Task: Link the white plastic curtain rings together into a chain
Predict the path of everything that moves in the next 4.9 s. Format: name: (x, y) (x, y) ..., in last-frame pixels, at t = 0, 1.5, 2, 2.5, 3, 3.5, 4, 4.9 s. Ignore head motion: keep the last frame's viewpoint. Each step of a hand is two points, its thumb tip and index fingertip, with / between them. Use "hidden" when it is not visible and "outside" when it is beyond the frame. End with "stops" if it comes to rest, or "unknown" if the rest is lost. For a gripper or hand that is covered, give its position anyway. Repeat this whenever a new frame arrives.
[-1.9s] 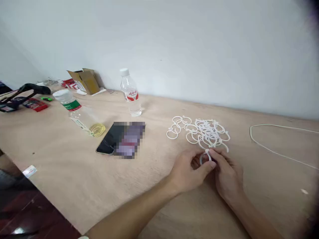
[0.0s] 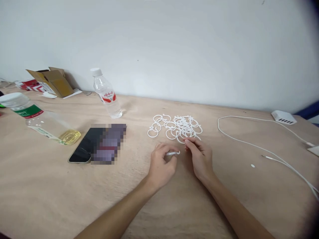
white plastic curtain ring: (172, 153) (169, 181) stops
white plastic curtain ring: (182, 138) (186, 152) (188, 164) (187, 169) (178, 166) (183, 178) stops
white plastic curtain ring: hidden hidden (190, 148) (190, 148) (190, 148) (181, 154) (188, 157) (186, 161)
left hand: (173, 158)/(180, 152) (187, 158)/(187, 151) (190, 164)/(188, 160) (189, 168)/(182, 173) (171, 161)/(180, 154) (174, 149)/(172, 143) (187, 162)/(184, 159) (186, 163)/(187, 157)
right hand: (185, 140)/(182, 140) (194, 159)/(191, 164) (191, 156)/(185, 156) (189, 160)/(184, 163) (187, 155)/(182, 145) (187, 161)/(181, 161) (191, 157)/(184, 151) (189, 152)/(184, 154)

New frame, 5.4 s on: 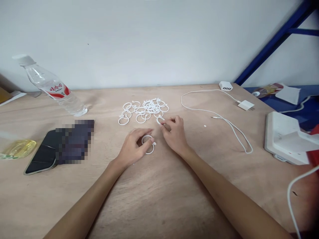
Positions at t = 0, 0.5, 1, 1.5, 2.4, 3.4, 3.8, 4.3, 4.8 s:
white plastic curtain ring: (148, 141) (154, 152) (162, 165) stops
white plastic curtain ring: (161, 121) (144, 131) (150, 135) (152, 149) (152, 157) stops
white plastic curtain ring: hidden hidden hidden (142, 118) (152, 127) (152, 133) (152, 138) (147, 146) (147, 146)
white plastic curtain ring: (124, 120) (124, 120) (124, 120) (124, 120) (124, 120) (124, 120) (123, 120) (132, 120) (152, 128)
left hand: (153, 139)/(154, 131) (150, 135)/(148, 124) (153, 142)/(154, 133) (140, 127)/(141, 124) (151, 134)/(153, 133) (153, 137)/(156, 128) (132, 122)/(127, 117) (134, 124)/(133, 124) (151, 135)/(152, 132)
right hand: (162, 124)/(159, 123) (150, 137)/(144, 136) (150, 131)/(148, 130) (153, 136)/(149, 138) (158, 124)/(155, 122) (156, 126)/(153, 129) (154, 131)/(150, 133) (156, 127)/(152, 125) (159, 122)/(156, 122)

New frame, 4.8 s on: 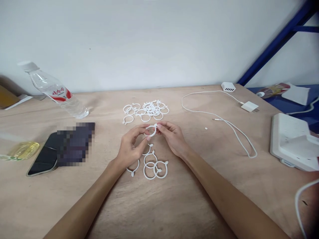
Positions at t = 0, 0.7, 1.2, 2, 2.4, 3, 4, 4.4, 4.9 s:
white plastic curtain ring: (151, 131) (146, 133) (126, 160) stops
white plastic curtain ring: (129, 119) (129, 119) (128, 119) (148, 130) (149, 128) (146, 132) (138, 151) stops
white plastic curtain ring: hidden (145, 117) (145, 117) (145, 117) (145, 117) (145, 117) (145, 117) (145, 130) (144, 129)
left hand: (150, 138)/(150, 134) (151, 136)/(147, 129) (131, 126)/(129, 120) (146, 135)/(152, 132) (153, 138)/(148, 121) (148, 137)/(150, 125) (146, 127)/(146, 118) (148, 133)/(143, 133) (149, 133)/(144, 125)
right hand: (157, 125)/(155, 125) (154, 129)/(154, 134) (146, 142)/(144, 146) (148, 137)/(147, 132) (152, 130)/(152, 130) (153, 128)/(151, 126) (153, 137)/(147, 137) (152, 135)/(149, 136) (157, 126)/(154, 121)

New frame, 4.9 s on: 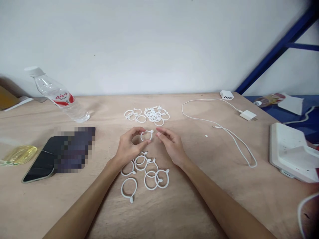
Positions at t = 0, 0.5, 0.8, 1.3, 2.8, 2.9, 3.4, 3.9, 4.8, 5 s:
white plastic curtain ring: (146, 136) (151, 140) (148, 146) (141, 154) stops
white plastic curtain ring: (141, 119) (141, 119) (141, 119) (144, 126) (152, 141) (153, 141) (143, 144) stops
white plastic curtain ring: hidden hidden hidden hidden (131, 116) (131, 116) (131, 118) (132, 118) (149, 140) (150, 142)
left hand: (150, 140)/(146, 132) (153, 144)/(152, 139) (146, 136)/(147, 128) (143, 130)/(144, 128) (155, 145)/(155, 136) (150, 140)/(151, 131) (137, 123)/(137, 123) (130, 115)/(132, 120) (154, 143)/(154, 137) (155, 145)/(156, 140)
right hand: (158, 133)/(156, 128) (158, 134)/(155, 137) (154, 138)/(150, 142) (154, 140)/(149, 134) (157, 134)/(152, 135) (156, 134)/(152, 134) (153, 143)/(147, 138) (153, 141)/(148, 136) (155, 134)/(153, 137) (156, 135)/(157, 141)

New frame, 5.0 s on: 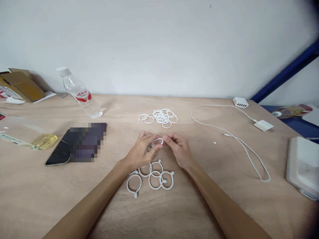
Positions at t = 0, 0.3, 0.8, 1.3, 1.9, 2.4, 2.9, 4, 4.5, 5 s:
white plastic curtain ring: (158, 142) (153, 149) (147, 153) (147, 153) (147, 153) (147, 153) (147, 153) hidden hidden hidden
white plastic curtain ring: (143, 118) (143, 118) (142, 117) (154, 138) (163, 141) (158, 144) (154, 148) hidden hidden hidden
white plastic curtain ring: (150, 119) (150, 119) (150, 119) (150, 119) (150, 119) (150, 119) (150, 119) (159, 143) stops
left hand: (162, 145)/(163, 142) (148, 129)/(148, 124) (138, 119)/(140, 117) (158, 139)/(158, 130) (163, 147)/(164, 136) (158, 147)/(161, 141) (151, 127)/(151, 118) (144, 145)/(145, 134) (133, 133)/(132, 126) (163, 143)/(161, 139)
right hand: (163, 136)/(164, 142) (158, 142)/(156, 146) (157, 143)/(154, 144) (156, 143)/(154, 136) (163, 136)/(161, 137) (163, 138)/(160, 139) (158, 142)/(155, 145) (164, 137)/(162, 138) (165, 135)/(164, 136) (163, 136)/(162, 131)

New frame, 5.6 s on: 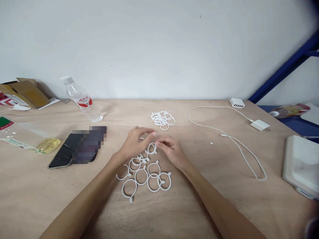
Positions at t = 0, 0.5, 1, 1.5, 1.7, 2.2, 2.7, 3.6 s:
white plastic curtain ring: (164, 126) (165, 130) (148, 135) (163, 139) (159, 138) (155, 143) (153, 144) (146, 139)
left hand: (156, 135)/(157, 132) (164, 136)/(163, 134) (147, 139)/(147, 140) (163, 145)/(165, 144) (158, 145)/(158, 145) (154, 151)/(156, 149) (155, 147)/(153, 135) (148, 143)/(153, 135)
right hand: (157, 143)/(154, 144) (162, 139)/(161, 141) (167, 133)/(165, 131) (166, 133)/(163, 132) (165, 134)/(162, 135) (160, 136)/(157, 134) (158, 137)/(156, 136) (162, 129)/(163, 127)

